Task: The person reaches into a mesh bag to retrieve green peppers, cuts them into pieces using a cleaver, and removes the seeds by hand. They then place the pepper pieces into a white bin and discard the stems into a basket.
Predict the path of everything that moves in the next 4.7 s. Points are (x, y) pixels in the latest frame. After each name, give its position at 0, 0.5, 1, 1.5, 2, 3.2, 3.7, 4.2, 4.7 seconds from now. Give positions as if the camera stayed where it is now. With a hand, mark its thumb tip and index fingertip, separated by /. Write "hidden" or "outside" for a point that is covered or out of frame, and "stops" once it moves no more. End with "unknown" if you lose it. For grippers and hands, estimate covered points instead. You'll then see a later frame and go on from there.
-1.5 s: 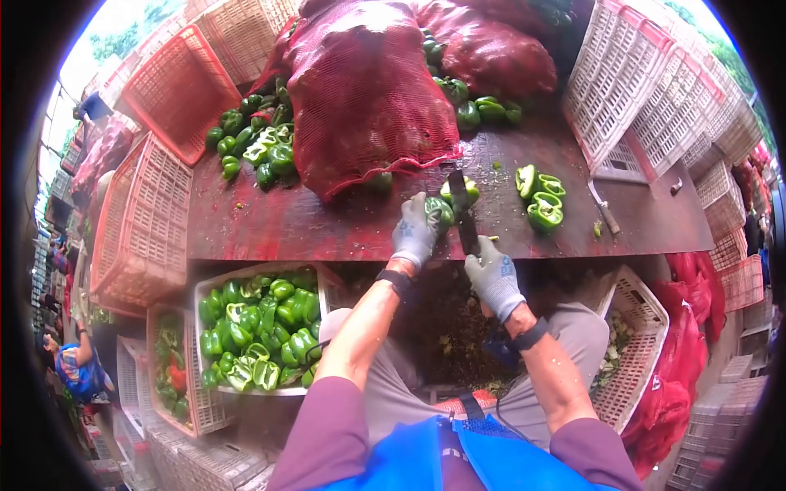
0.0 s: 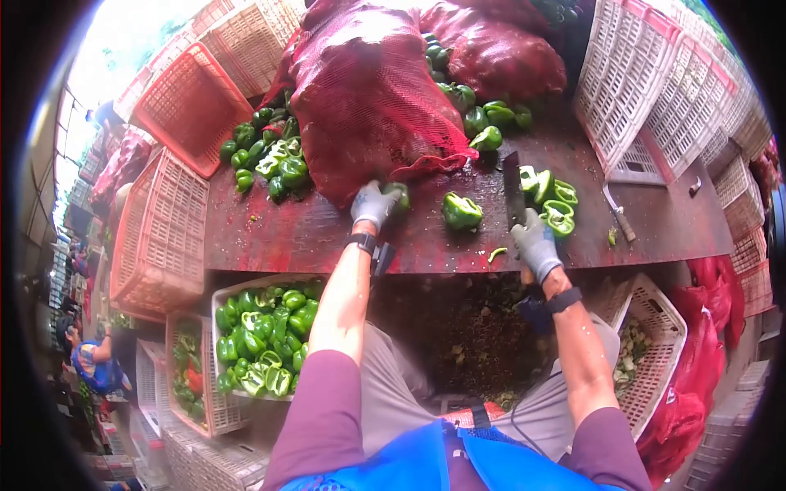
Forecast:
cleaver: (513, 190) (449, 238) (429, 198) (499, 200) (493, 200) (488, 200) (504, 199) (495, 198) (433, 215)
green pepper: (395, 198) (428, 223) (430, 213) (470, 167) stops
green pepper: hidden hidden hidden hidden (414, 205) (446, 200) stops
left hand: (400, 191)/(383, 188) (423, 216)/(418, 219) (419, 210)/(419, 217) (387, 192)/(361, 188) (415, 202)/(403, 187) (424, 178)/(419, 176) (427, 161)/(418, 148) (423, 228)/(414, 198) (412, 218)/(402, 199)
right hand: (518, 226)/(521, 221) (458, 279)/(462, 270) (432, 225)/(440, 226) (503, 222)/(499, 217) (501, 236)/(503, 225) (494, 230)/(496, 221) (509, 227)/(510, 221) (499, 232)/(503, 219) (447, 250)/(449, 239)

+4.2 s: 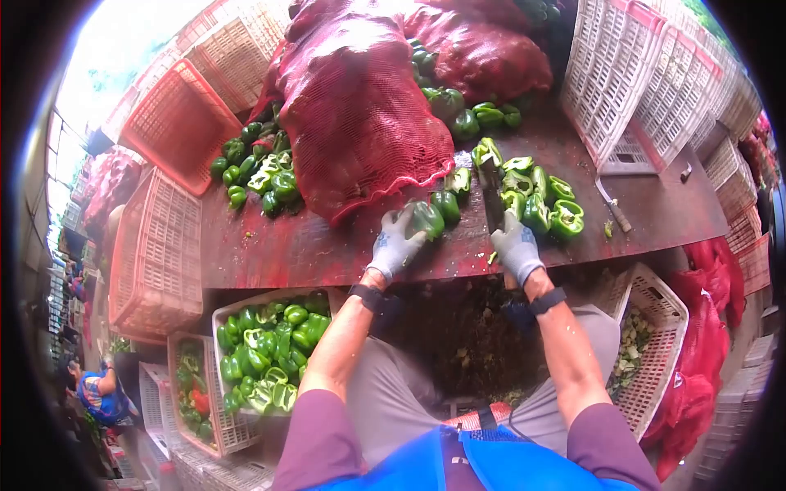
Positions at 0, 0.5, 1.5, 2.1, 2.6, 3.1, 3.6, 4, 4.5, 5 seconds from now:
cleaver: (491, 200) (431, 222) (491, 198) (488, 200) (494, 207) (487, 203) (574, 208) (592, 214) (596, 213) (485, 249)
red mesh bag of peppers: (360, 113) (360, 113) (359, 107) (354, 101) (356, 114) (369, 140) stops
green pepper: (425, 221) (415, 226) (469, 205) stops
large green pepper: hidden hidden hidden (363, 187) (403, 244) hidden hidden hidden (520, 323) (447, 239)
left hand: (422, 234)/(410, 205) (409, 225)/(398, 207) (360, 172)/(349, 145) (367, 185)/(350, 149) (398, 203)/(380, 179) (425, 241)/(417, 236) (494, 320)/(486, 310) (524, 337)/(521, 321) (513, 349)/(518, 300) (454, 257)/(420, 214)
right hand: (497, 233)/(500, 220) (447, 256)/(447, 244) (500, 234)/(501, 226) (496, 233)/(500, 226) (497, 231)/(502, 226) (486, 230)/(493, 223) (562, 252)/(563, 244) (577, 256)/(579, 254) (580, 256)/(579, 252) (504, 291)/(507, 270)

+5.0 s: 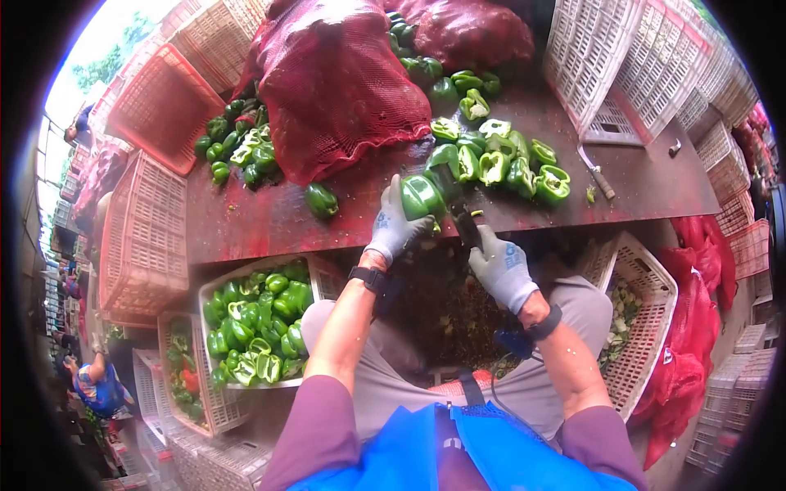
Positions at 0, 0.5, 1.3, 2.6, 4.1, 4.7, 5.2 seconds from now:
cleaver: (457, 206) (417, 199) (487, 148) (477, 162) (431, 182) (398, 170) (457, 169)
large green pepper: (421, 199) (412, 202) (471, 156) (499, 155) (491, 155) stops
dark green pepper: (321, 200) (321, 200) (328, 196) (458, 177) (458, 177) (458, 177) hidden
green pepper: hidden hidden hidden hidden (403, 167) (382, 175) (376, 175)
left hand: (428, 217)/(394, 175) (417, 226)/(389, 182) (338, 189)/(319, 188) (355, 153)/(349, 148) (398, 164)/(391, 162) (402, 187)/(383, 180) (353, 205)/(340, 182)
right hand: (478, 249)/(481, 228) (441, 236)/(445, 227) (497, 181)/(503, 173) (487, 198)/(489, 195) (455, 218)/(458, 207) (408, 196)/(415, 198) (464, 194)/(467, 189)

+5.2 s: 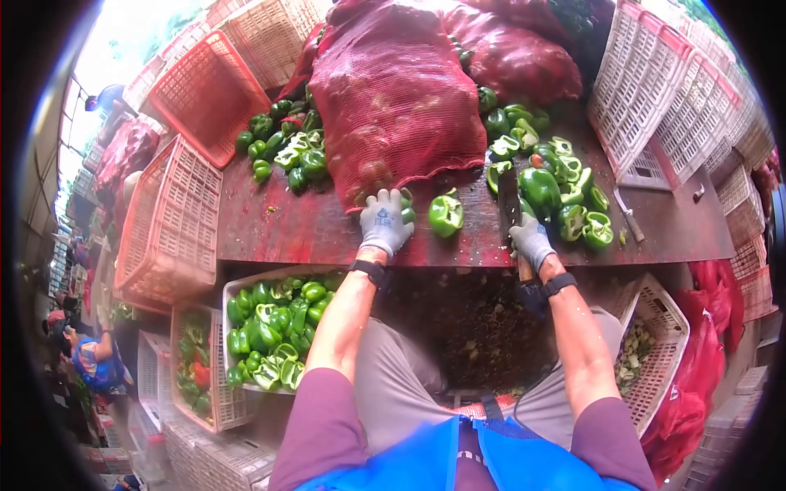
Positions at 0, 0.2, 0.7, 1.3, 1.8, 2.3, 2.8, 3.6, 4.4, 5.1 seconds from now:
cleaver: (508, 203) (509, 208) (526, 205) (502, 198) (503, 191) (547, 158) (499, 200) (466, 190) (515, 195) (483, 220)
green pepper: (402, 209) (411, 215) (497, 217) (490, 208) (496, 211) (487, 196) (487, 196) (487, 196) hidden hidden
green pepper: hidden hidden hidden hidden hidden (451, 169) (473, 208) (462, 215) (509, 193) (509, 193)
green pepper: hidden hidden (365, 206) (365, 206) (365, 206) (365, 206) (365, 206) (365, 206) (442, 206) (463, 213)
left hand: (409, 225)/(398, 201) (420, 227)/(404, 204) (494, 205)/(473, 196) (493, 202)/(474, 194) (476, 207)/(467, 200) (444, 186)/(428, 171) (454, 206)/(436, 200) (464, 212)/(449, 207) (447, 219)/(430, 176) (464, 230)/(452, 196)
right hand: (514, 227)/(515, 222) (515, 237)/(518, 231) (534, 246)/(539, 236) (507, 235)/(509, 231) (508, 219)/(508, 213) (552, 185)/(557, 175) (510, 239)/(514, 228) (475, 217)/(478, 214) (526, 223)/(527, 217) (499, 251)/(503, 241)

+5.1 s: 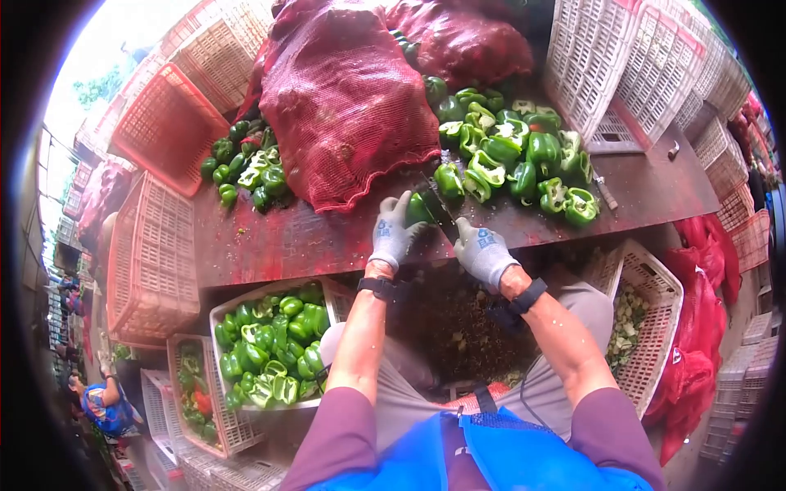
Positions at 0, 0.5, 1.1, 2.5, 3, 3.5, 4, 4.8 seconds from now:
cleaver: (440, 211) (404, 193) (470, 184) (450, 237) (426, 211) (469, 175) (453, 220) (405, 214)
green pepper: (421, 207) (415, 213) (455, 197) (455, 197) (455, 197) hidden hidden hidden
green pepper: hidden hidden hidden (423, 230) (427, 228) (441, 233) (441, 233) hidden
green pepper: hidden hidden hidden (389, 200) (389, 200) (388, 185) (404, 224) (396, 219)
left hand: (424, 224)/(407, 192) (419, 231)/(402, 199) (348, 193)/(337, 180) (423, 223)/(416, 215) (423, 224)/(412, 215) (394, 197)/(379, 167) (398, 224)/(390, 223) (392, 219)/(384, 211)
right hand: (460, 241)/(464, 230) (430, 226)/(432, 220) (484, 210)/(487, 206) (467, 265)/(472, 254) (439, 245)/(442, 239) (478, 200)/(483, 194) (462, 237)/(465, 225) (426, 232)/(430, 227)

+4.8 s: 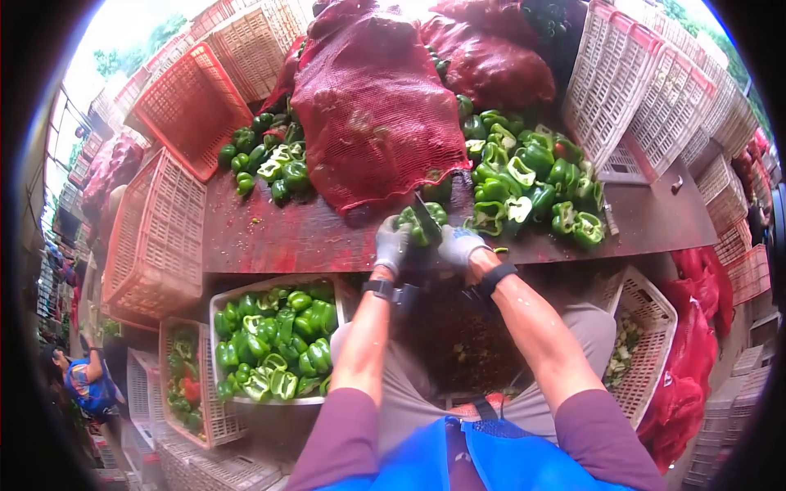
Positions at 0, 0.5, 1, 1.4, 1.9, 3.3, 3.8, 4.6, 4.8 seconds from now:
cleaver: (426, 221) (479, 204) (469, 203) (470, 201) (449, 189) (477, 193) (484, 191) (490, 208) (498, 212)
green pepper: (421, 223) (458, 209) (458, 209) (458, 209) hidden hidden hidden hidden hidden
green pepper: (436, 188) (440, 178) (443, 199) (444, 203) (444, 205) (446, 214) (446, 214) hidden hidden
green pepper: hidden hidden hidden hidden hidden hidden (391, 204) (360, 225) (360, 225)
left hand: (412, 225)/(405, 217) (452, 187)/(428, 172) (437, 198)/(431, 185) (439, 208)/(430, 199) (438, 206)/(432, 200) (399, 159)/(387, 152) (361, 197)/(350, 191) (457, 187)/(441, 158) (463, 175)/(448, 149)
right hand: (445, 240)/(448, 236) (485, 226)/(485, 224) (480, 238)/(486, 230) (474, 228)/(481, 218) (453, 219)/(459, 215) (485, 215)/(490, 211) (490, 221)/(494, 210) (496, 244)/(502, 234) (504, 244)/(508, 237)

